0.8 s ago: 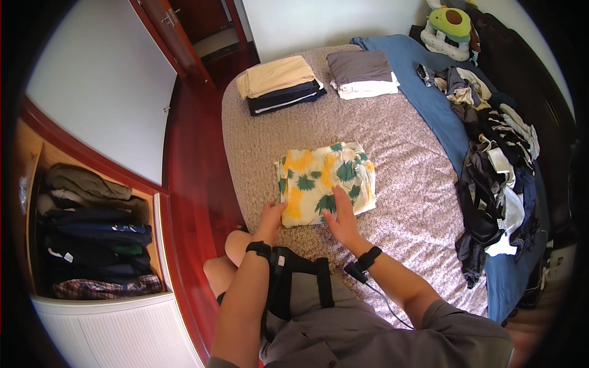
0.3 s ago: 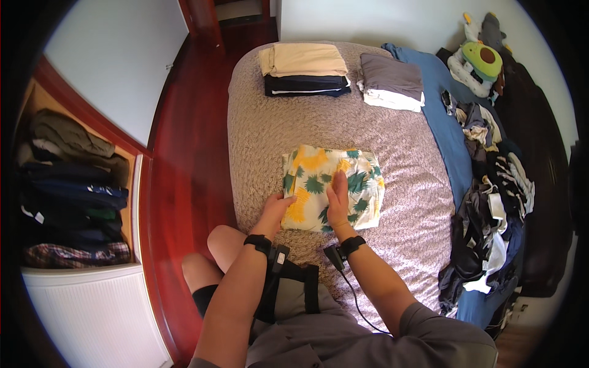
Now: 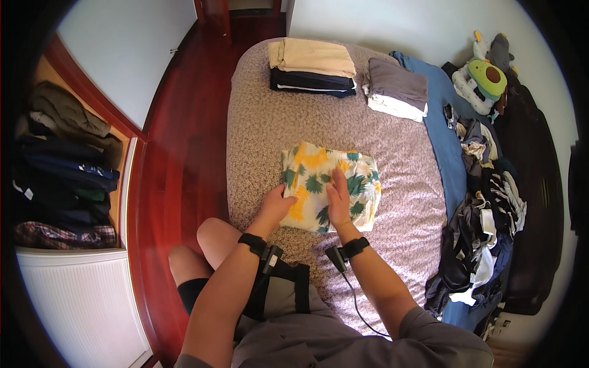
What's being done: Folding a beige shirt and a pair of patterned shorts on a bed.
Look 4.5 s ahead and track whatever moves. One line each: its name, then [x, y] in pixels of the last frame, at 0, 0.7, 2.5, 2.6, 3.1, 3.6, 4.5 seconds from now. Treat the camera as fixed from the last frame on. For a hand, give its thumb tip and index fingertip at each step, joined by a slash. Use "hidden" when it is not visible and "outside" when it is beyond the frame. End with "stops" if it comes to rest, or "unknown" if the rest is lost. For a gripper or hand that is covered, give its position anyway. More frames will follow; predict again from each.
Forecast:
yellow and green patterned shorts: [329, 187] [347, 184] [341, 201] [341, 202] [348, 200] [344, 198] [344, 204]
left hand: [296, 197]/[294, 191] [364, 218]/[369, 197] [301, 208]/[291, 197] [303, 214]/[293, 204] [316, 203]/[318, 203] [314, 209]/[313, 209] [309, 190]/[307, 194]
right hand: [327, 185]/[336, 168] [355, 173]/[358, 163] [374, 213]/[382, 213] [375, 213]/[385, 213] [384, 199]/[386, 197] [374, 211]/[374, 212] [382, 186]/[384, 190]

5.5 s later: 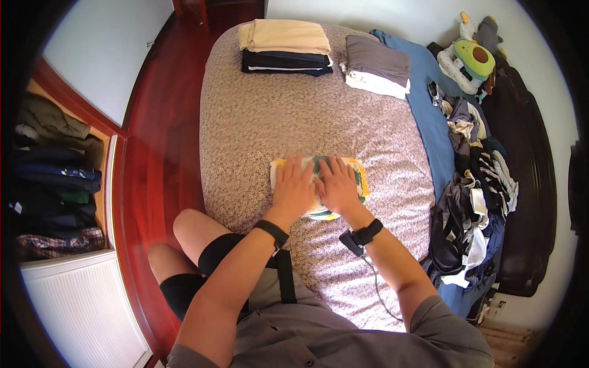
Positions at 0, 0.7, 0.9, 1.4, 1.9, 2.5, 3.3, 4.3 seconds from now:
yellow and green patterned shorts: [318, 187] [318, 187] [318, 187] [319, 186] [320, 182] [388, 99] [379, 63] [379, 59]
left hand: [313, 186]/[307, 163] [308, 210]/[298, 176] [292, 190]/[269, 163] [290, 199]/[287, 193] [294, 198]/[294, 191] [320, 208]/[318, 218] [316, 210]/[314, 219] [310, 208]/[308, 219]
right hand: [317, 181]/[324, 161] [333, 191]/[345, 167] [354, 186]/[376, 175] [335, 199]/[322, 196] [335, 190]/[328, 180] [400, 98]/[394, 91] [402, 70]/[397, 70] [397, 78]/[413, 74]

